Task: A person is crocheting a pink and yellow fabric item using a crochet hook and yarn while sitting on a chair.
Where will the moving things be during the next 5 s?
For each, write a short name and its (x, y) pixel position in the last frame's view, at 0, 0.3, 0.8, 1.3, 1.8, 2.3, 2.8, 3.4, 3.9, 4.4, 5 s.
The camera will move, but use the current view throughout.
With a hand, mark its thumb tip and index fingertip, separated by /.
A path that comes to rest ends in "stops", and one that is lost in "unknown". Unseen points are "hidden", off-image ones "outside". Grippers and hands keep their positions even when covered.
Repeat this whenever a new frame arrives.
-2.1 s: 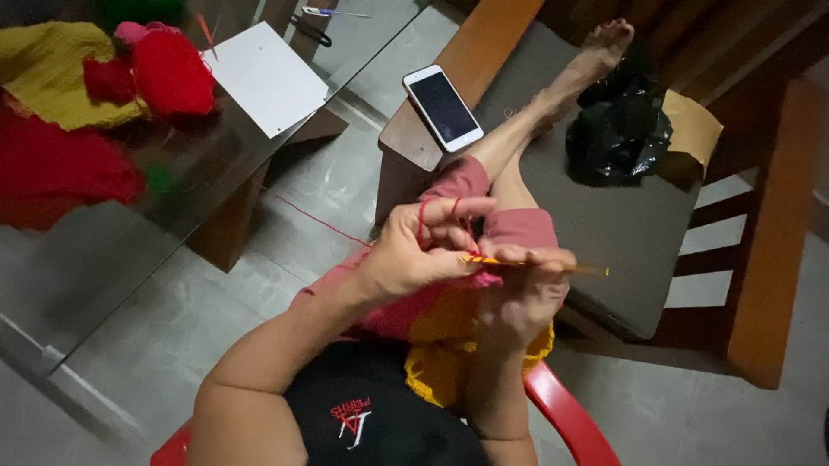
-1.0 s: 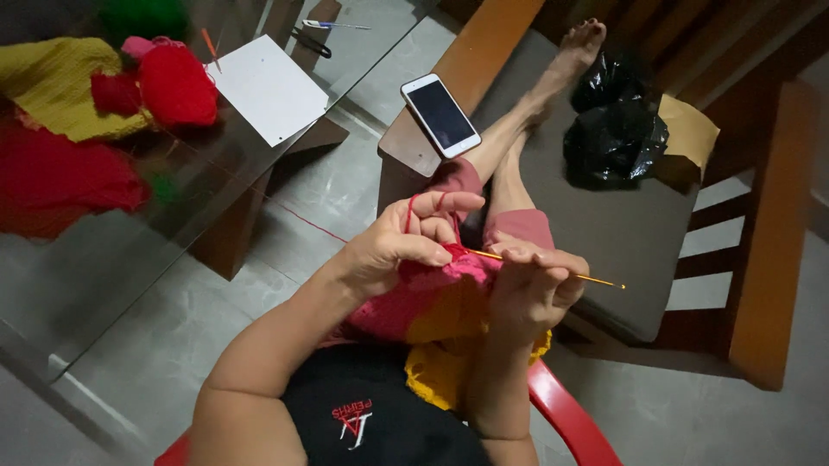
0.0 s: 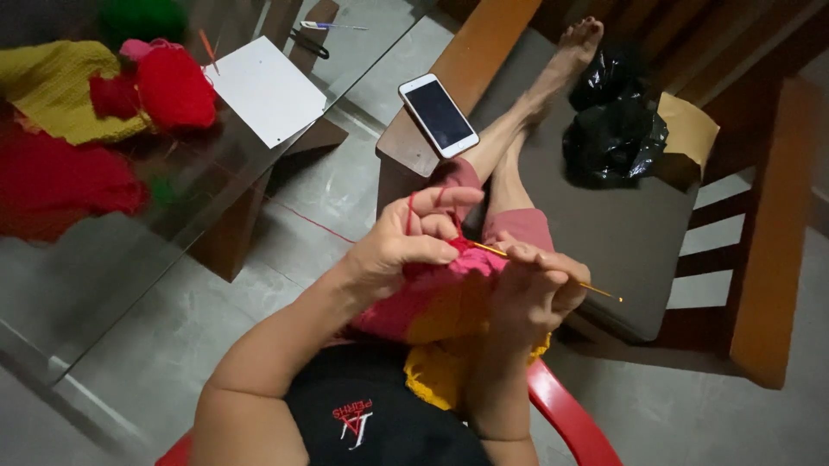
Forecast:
gold crochet hook: (541, 269) (538, 280) (521, 257) (531, 264) (504, 303) (530, 258) (528, 250) (498, 253) (523, 280) (520, 297) (534, 291)
pink and yellow crocheted fabric with red yarn: (449, 317) (450, 316) (451, 320) (447, 320) (433, 321) (442, 321) (447, 318) (450, 330) (443, 323) stops
left hand: (453, 254)/(470, 196) (442, 248)/(465, 204) (488, 269)/(480, 242) (455, 246)/(459, 187) (434, 252)/(465, 196) (462, 257)/(470, 186) (486, 251)/(477, 182) (485, 255)/(471, 181) (475, 249)/(463, 174) (456, 242)/(459, 189) (466, 257)/(472, 218)
right hand: (565, 283)/(543, 266) (552, 293)/(534, 276) (541, 264)/(525, 247) (550, 276)/(529, 257) (489, 310)/(487, 299) (551, 261)/(546, 255) (559, 255)/(542, 246) (507, 258)/(505, 247) (528, 286)/(518, 263) (524, 301)/(519, 283) (550, 297)/(528, 281)

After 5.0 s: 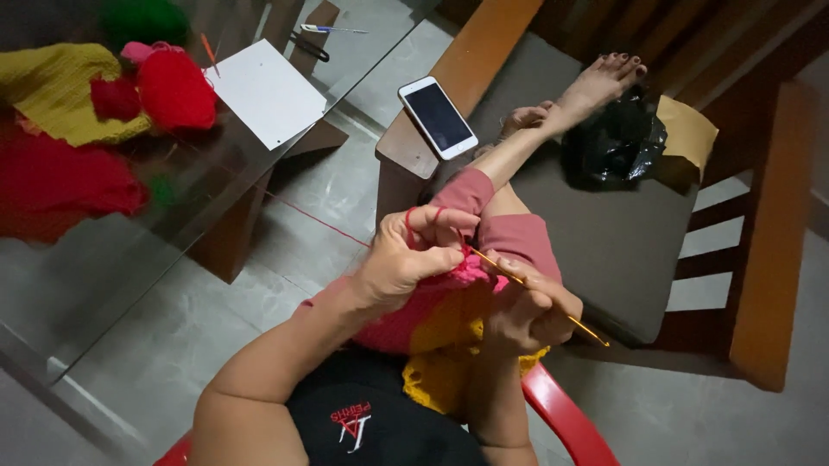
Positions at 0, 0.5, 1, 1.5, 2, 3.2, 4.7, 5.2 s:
gold crochet hook: (535, 293) (536, 292) (542, 287) (530, 269) (525, 258) (524, 248) (506, 295) (493, 285)
left hand: (467, 259)/(472, 219) (465, 251)/(471, 217) (470, 250)/(476, 207) (496, 267)/(500, 211) (491, 270)/(485, 195) (483, 273)/(475, 254) (455, 257)/(463, 213) (470, 259)/(470, 191)
right hand: (551, 298)/(529, 283) (552, 300)/(531, 284) (565, 290)/(544, 281) (545, 269)/(527, 260) (542, 265)/(528, 251) (568, 261)/(549, 247) (480, 282)/(475, 271) (471, 267)/(476, 261)

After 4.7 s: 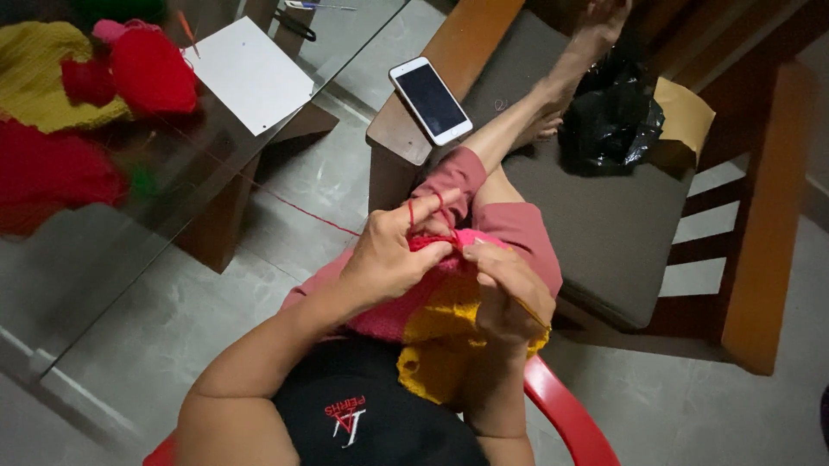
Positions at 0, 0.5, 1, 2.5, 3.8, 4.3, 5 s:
gold crochet hook: (505, 287) (491, 277) (544, 300) (456, 303) (467, 256) (516, 242) (509, 240)
pink and yellow crocheted fabric with red yarn: (442, 311) (442, 313) (444, 312) (410, 340) (426, 344) (441, 331) (438, 327)
left hand: (452, 248)/(461, 202) (467, 250)/(467, 179) (479, 260)/(475, 174) (428, 311)/(425, 300) (429, 269)/(402, 174) (435, 244)/(416, 166) (400, 223)/(331, 136)
right hand: (479, 274)/(474, 262) (469, 259)/(475, 252) (542, 314)/(532, 290) (418, 302)/(450, 298) (478, 257)/(459, 242) (541, 244)/(519, 233) (534, 243)/(508, 233)

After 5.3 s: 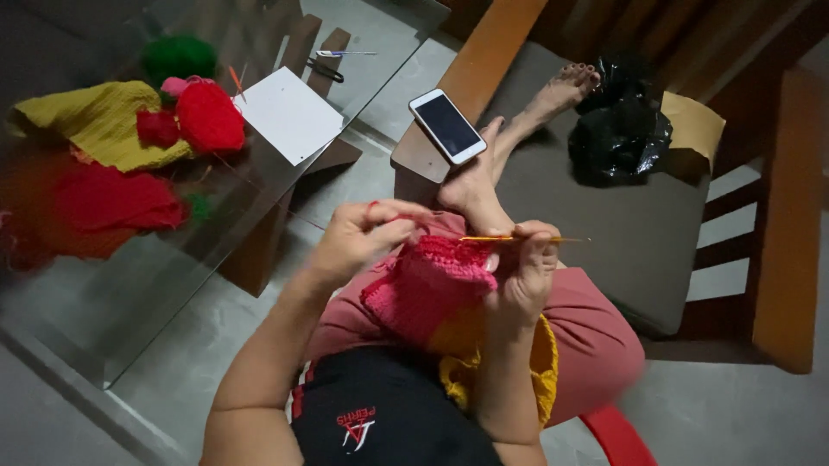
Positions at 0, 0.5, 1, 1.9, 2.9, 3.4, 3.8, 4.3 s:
gold crochet hook: (523, 239) (496, 265) (513, 239) (501, 270) (533, 271) (473, 249) (509, 264) (523, 266)
left hand: (419, 227)/(425, 236) (453, 250)/(407, 164) (462, 268)/(432, 176) (448, 255)/(444, 190) (448, 270)/(442, 177) (460, 257)/(440, 182) (448, 259)/(444, 206) (420, 260)/(450, 213)
right hand: (549, 238)/(526, 233) (528, 244)/(508, 241) (534, 235)/(510, 230) (482, 266)/(471, 252) (548, 281)/(521, 267) (461, 248)/(462, 241) (512, 256)/(495, 256) (542, 268)/(518, 262)

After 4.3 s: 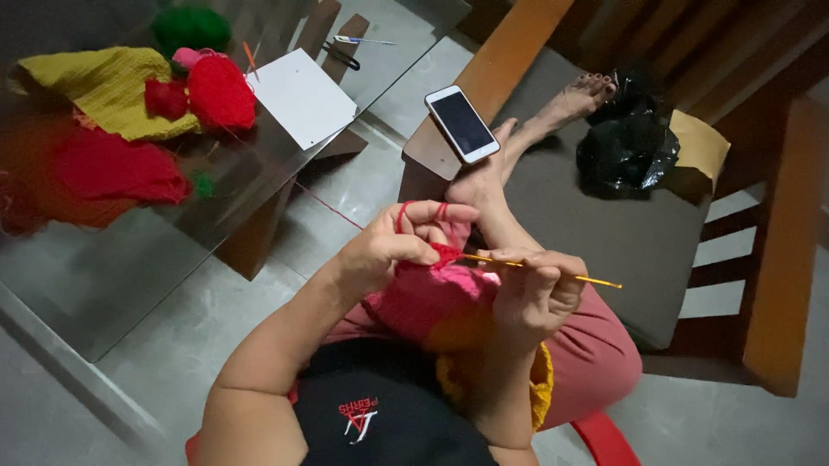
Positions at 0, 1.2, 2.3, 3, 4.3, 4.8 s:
gold crochet hook: (539, 271) (549, 253) (544, 249) (562, 259) (561, 269) (512, 263)
left hand: (434, 256)/(467, 211) (457, 241)/(440, 245) (478, 274)/(475, 191) (475, 284)/(494, 205) (462, 286)/(484, 208) (460, 286)/(465, 201)
right hand: (559, 274)/(534, 266) (569, 251)/(545, 246) (572, 247)/(547, 242) (580, 260)/(555, 252) (573, 274)/(547, 262) (514, 263)/(497, 258)

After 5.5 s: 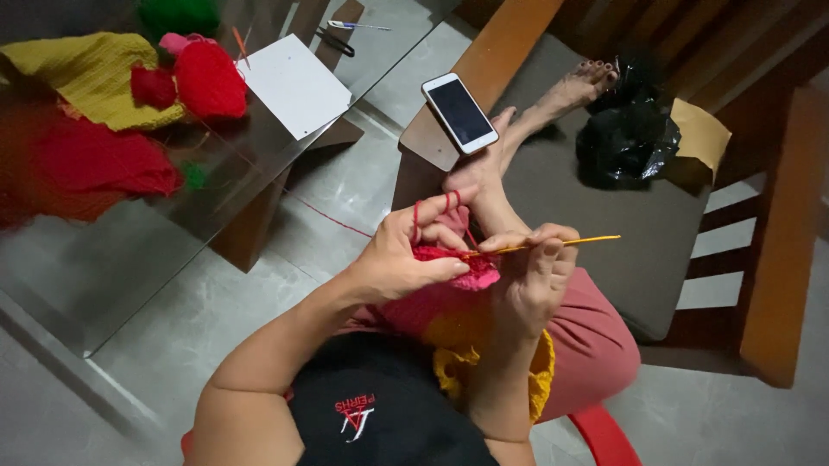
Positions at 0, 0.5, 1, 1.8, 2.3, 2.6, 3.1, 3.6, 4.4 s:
gold crochet hook: (541, 245) (506, 272) (480, 264) (547, 263) (551, 260) (545, 257) (500, 262) (550, 267) (519, 263)
left hand: (468, 271)/(471, 187) (450, 244)/(457, 190) (462, 251)/(448, 162) (465, 246)/(473, 198) (454, 224)/(456, 218) (455, 287)/(486, 207) (487, 263)/(489, 237) (475, 265)/(477, 193) (478, 269)/(478, 210)
right hand: (559, 244)/(537, 239) (494, 273)/(472, 256) (464, 248)/(470, 254) (569, 271)/(540, 263) (578, 263)/(549, 258) (569, 260)/(544, 253) (534, 260)/(514, 255) (565, 275)/(545, 261) (518, 265)/(500, 252)

